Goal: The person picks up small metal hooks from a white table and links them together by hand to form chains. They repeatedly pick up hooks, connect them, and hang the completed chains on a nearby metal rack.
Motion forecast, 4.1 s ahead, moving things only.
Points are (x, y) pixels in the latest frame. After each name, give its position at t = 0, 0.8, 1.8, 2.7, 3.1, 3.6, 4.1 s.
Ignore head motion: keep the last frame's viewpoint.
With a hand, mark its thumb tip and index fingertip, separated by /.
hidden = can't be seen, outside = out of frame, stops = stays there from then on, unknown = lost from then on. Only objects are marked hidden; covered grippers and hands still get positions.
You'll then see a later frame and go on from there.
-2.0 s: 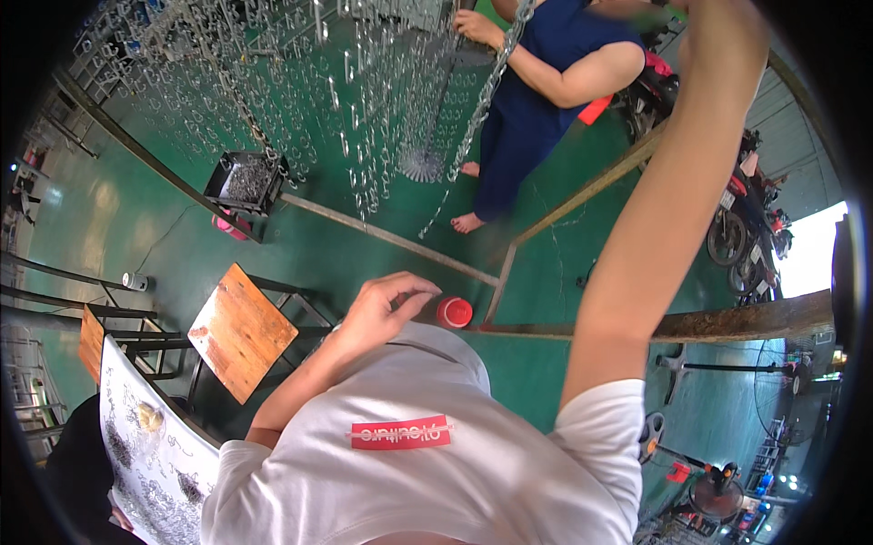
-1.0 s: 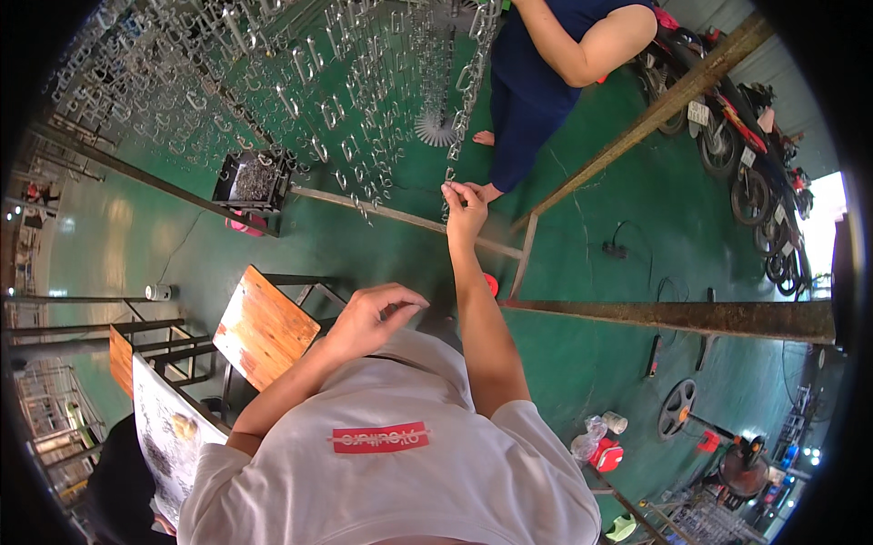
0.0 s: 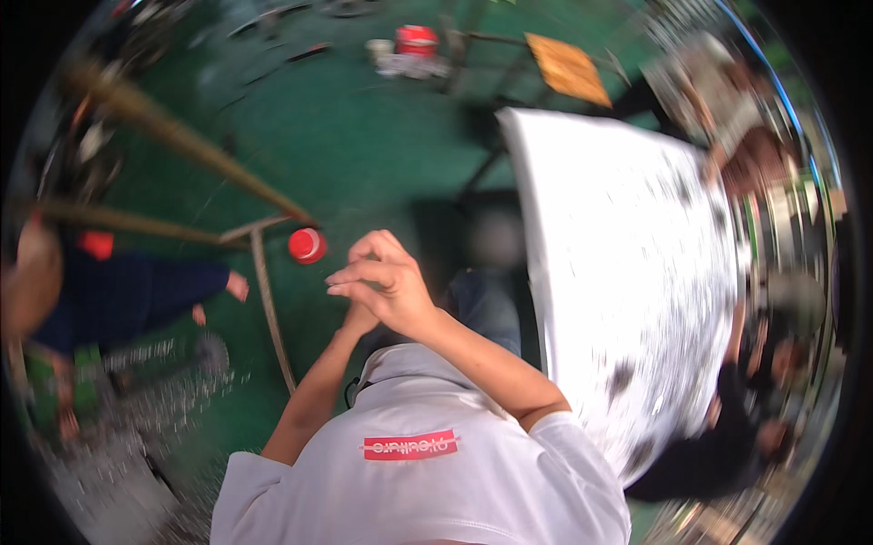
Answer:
chain of linked silver hooks and wires: hidden hidden (621, 324) (561, 367) (555, 365) (557, 368) (563, 375)
thin dark wire hook: hidden hidden hidden (607, 377) (599, 359) (586, 373) (588, 386)
left hand: (385, 297)/(386, 295) (603, 314)/(611, 311) (615, 327)/(621, 323) (556, 368)/(562, 365) (548, 362)/(555, 360) (551, 368)/(556, 365) (553, 372)/(560, 369)
right hand: (339, 294)/(336, 282) (527, 379)/(533, 373) (541, 377)/(547, 370) (547, 368)/(552, 369) (592, 353)/(593, 352) (576, 366)/(579, 365) (575, 377)/(582, 377)

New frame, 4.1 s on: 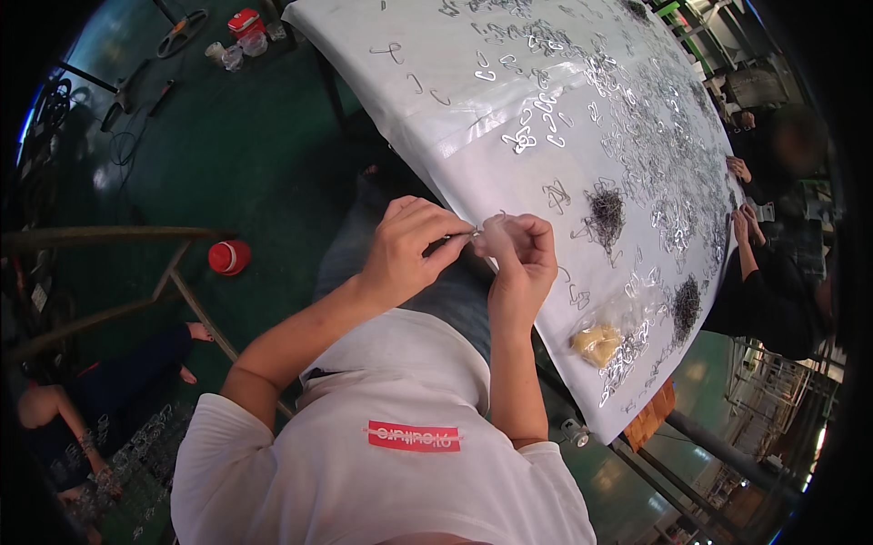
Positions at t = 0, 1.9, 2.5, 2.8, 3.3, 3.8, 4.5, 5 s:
thin dark wire hook: hidden hidden (551, 191) (549, 181) (500, 251) (496, 247) hidden hidden
shiny C-shaped hook: hidden hidden hidden hidden hidden hidden (548, 120) (485, 192)
left hand: (460, 237)/(465, 227) (461, 225)/(463, 214) (454, 235)/(456, 223) (454, 239)/(458, 230) (469, 249)/(473, 238) (468, 232)/(472, 221) (542, 136)/(550, 129) (479, 192)/(487, 175)
right hand: (493, 228)/(509, 223) (526, 216)/(547, 199) (557, 191)/(562, 192) (549, 183)/(551, 182) (508, 243)/(511, 241) (493, 250)/(501, 244) (480, 255)/(484, 251) (481, 240)/(487, 234)

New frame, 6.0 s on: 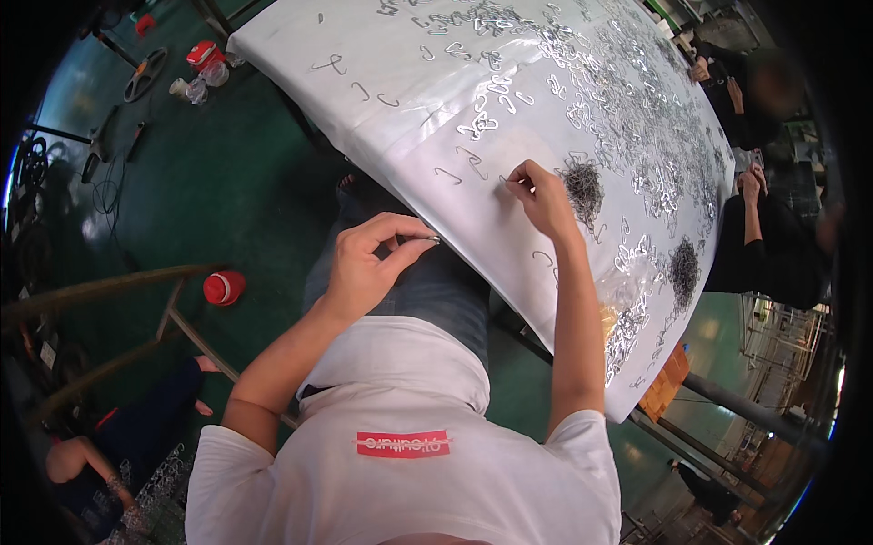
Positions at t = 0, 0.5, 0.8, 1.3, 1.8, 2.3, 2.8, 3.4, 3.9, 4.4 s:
chain of linked silver hooks and wires: (432, 238) (442, 243) (442, 234) (442, 225) (443, 235) (428, 239) (416, 239) (423, 223) (424, 229) (438, 234)
thin dark wire hook: (507, 181) (467, 222) (465, 217) hidden hidden hidden hidden hidden hidden hidden
thin dark wire hook: (447, 174) (447, 174) (447, 174) (447, 174) (447, 174) (447, 174) (447, 174) (447, 174) (453, 197) (459, 215)
shiny C-shaped hook: hidden hidden hidden hidden (477, 97) (456, 106) (438, 201) (427, 222) hidden hidden
left hand: (425, 244)/(427, 233) (430, 245)/(433, 231) (432, 237)/(435, 224) (428, 209)/(436, 195) (473, 107)/(478, 104) (453, 111)/(451, 102) (429, 198)/(432, 189) (414, 229)/(421, 220) (420, 233)/(421, 224) (429, 238)/(433, 228)
right hand: (509, 186)/(513, 183) (462, 237)/(483, 226) (460, 230)/(484, 227) (461, 228)/(486, 230) (451, 244)/(471, 246) (444, 236)/(463, 239) (434, 231)/(449, 233) (466, 179)/(472, 175) (455, 205)/(463, 195) (455, 223)/(481, 215)

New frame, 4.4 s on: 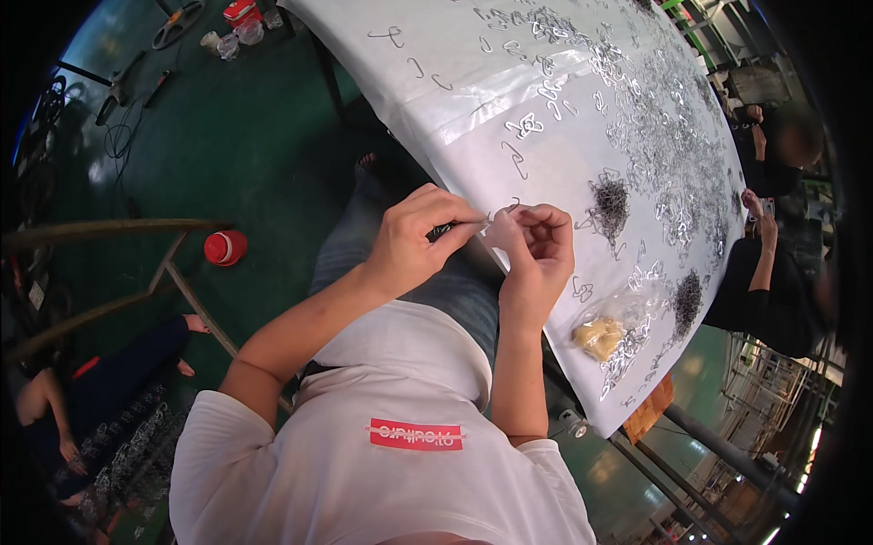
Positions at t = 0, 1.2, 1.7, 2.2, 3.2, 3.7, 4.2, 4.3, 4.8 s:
chain of linked silver hooks and wires: (483, 222) (467, 229) (471, 206) (445, 208) (477, 210) (478, 212) (474, 220) (468, 221) (478, 189)
thin dark wire hook: (520, 168) (520, 168) (520, 168) (510, 179) (501, 204) hidden hidden hidden hidden
shiny C-shaped hook: hidden (489, 182) (476, 205) (469, 206) hidden hidden hidden hidden hidden
shiny C-shaped hook: hidden hidden hidden hidden hidden (524, 131) (498, 161) (498, 182) (485, 189)
left hand: (470, 225)/(478, 215) (487, 180)/(485, 172) (466, 210)/(466, 197) (460, 211)/(462, 200) (464, 194)/(471, 180) (524, 123)/(516, 117) (492, 159)/(492, 151) (492, 178)/(493, 171) (474, 194)/(476, 186)
right hand: (504, 214)/(529, 211) (486, 223)/(505, 224) (514, 190)/(519, 184) (510, 176)/(510, 178) (499, 216)/(532, 219) (488, 223)/(517, 227) (497, 216)/(517, 218) (497, 212)/(517, 215) (525, 164)/(527, 163)

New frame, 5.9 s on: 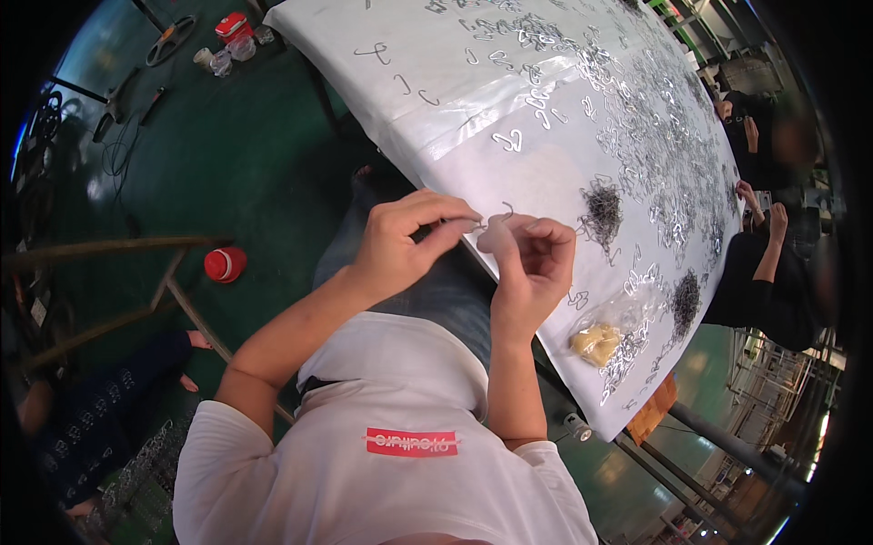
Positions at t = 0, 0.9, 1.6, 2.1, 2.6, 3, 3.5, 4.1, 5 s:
chain of linked silver hooks and wires: (477, 225) (491, 229) (509, 219) (494, 216) (439, 223) (387, 228) (243, 131) hidden hidden
thin dark wire hook: hidden hidden hidden hidden (628, 245) (556, 179) (315, 89) hidden hidden
shiny C-shaped hook: (516, 138) (497, 127) (502, 199) (484, 191) hidden hidden hidden hidden hidden
left hand: (464, 217)/(470, 206) (489, 129)/(492, 125) (463, 196)/(464, 184) (444, 191)/(443, 181) (415, 186)/(412, 177) (370, 165)/(367, 157) (299, 134)/(289, 122) (121, 115)/(105, 105) unknown
right hand: (497, 227)/(529, 229) (479, 229)/(497, 228) (531, 213)/(554, 203) (611, 235)/(620, 230) (609, 243)/(611, 247) (561, 168)/(556, 161) (318, 104)/(325, 108) (118, 120)/(125, 118) unknown

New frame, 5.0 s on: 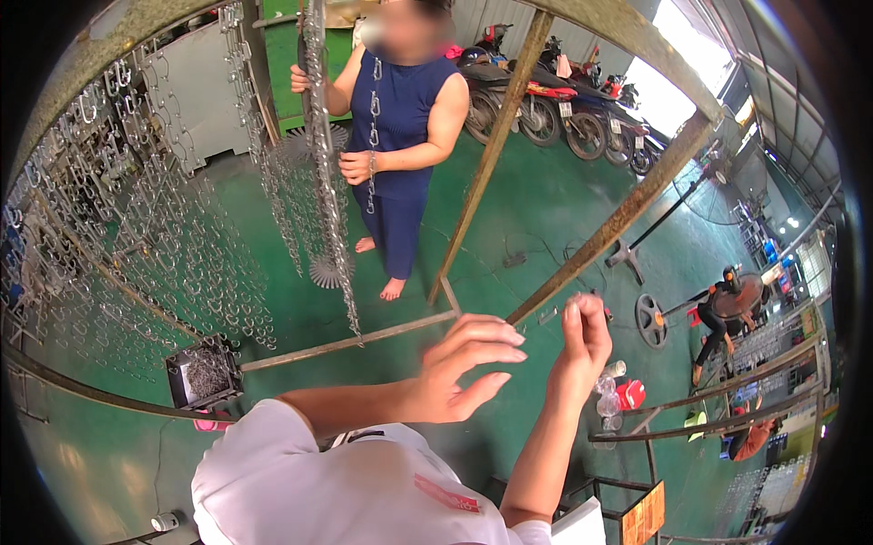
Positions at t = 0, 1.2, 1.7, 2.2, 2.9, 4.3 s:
chain of linked silver hooks and wires: (546, 319) (402, 170) (414, 191) (424, 238) (424, 238) (416, 284)
left hand: (504, 371)/(517, 352) (402, 334)/(408, 322) (390, 354)/(395, 344) (398, 383)/(400, 376) (398, 406)/(398, 402) (370, 403)/(371, 398)
right hand: (568, 306)/(569, 307) outside unknown

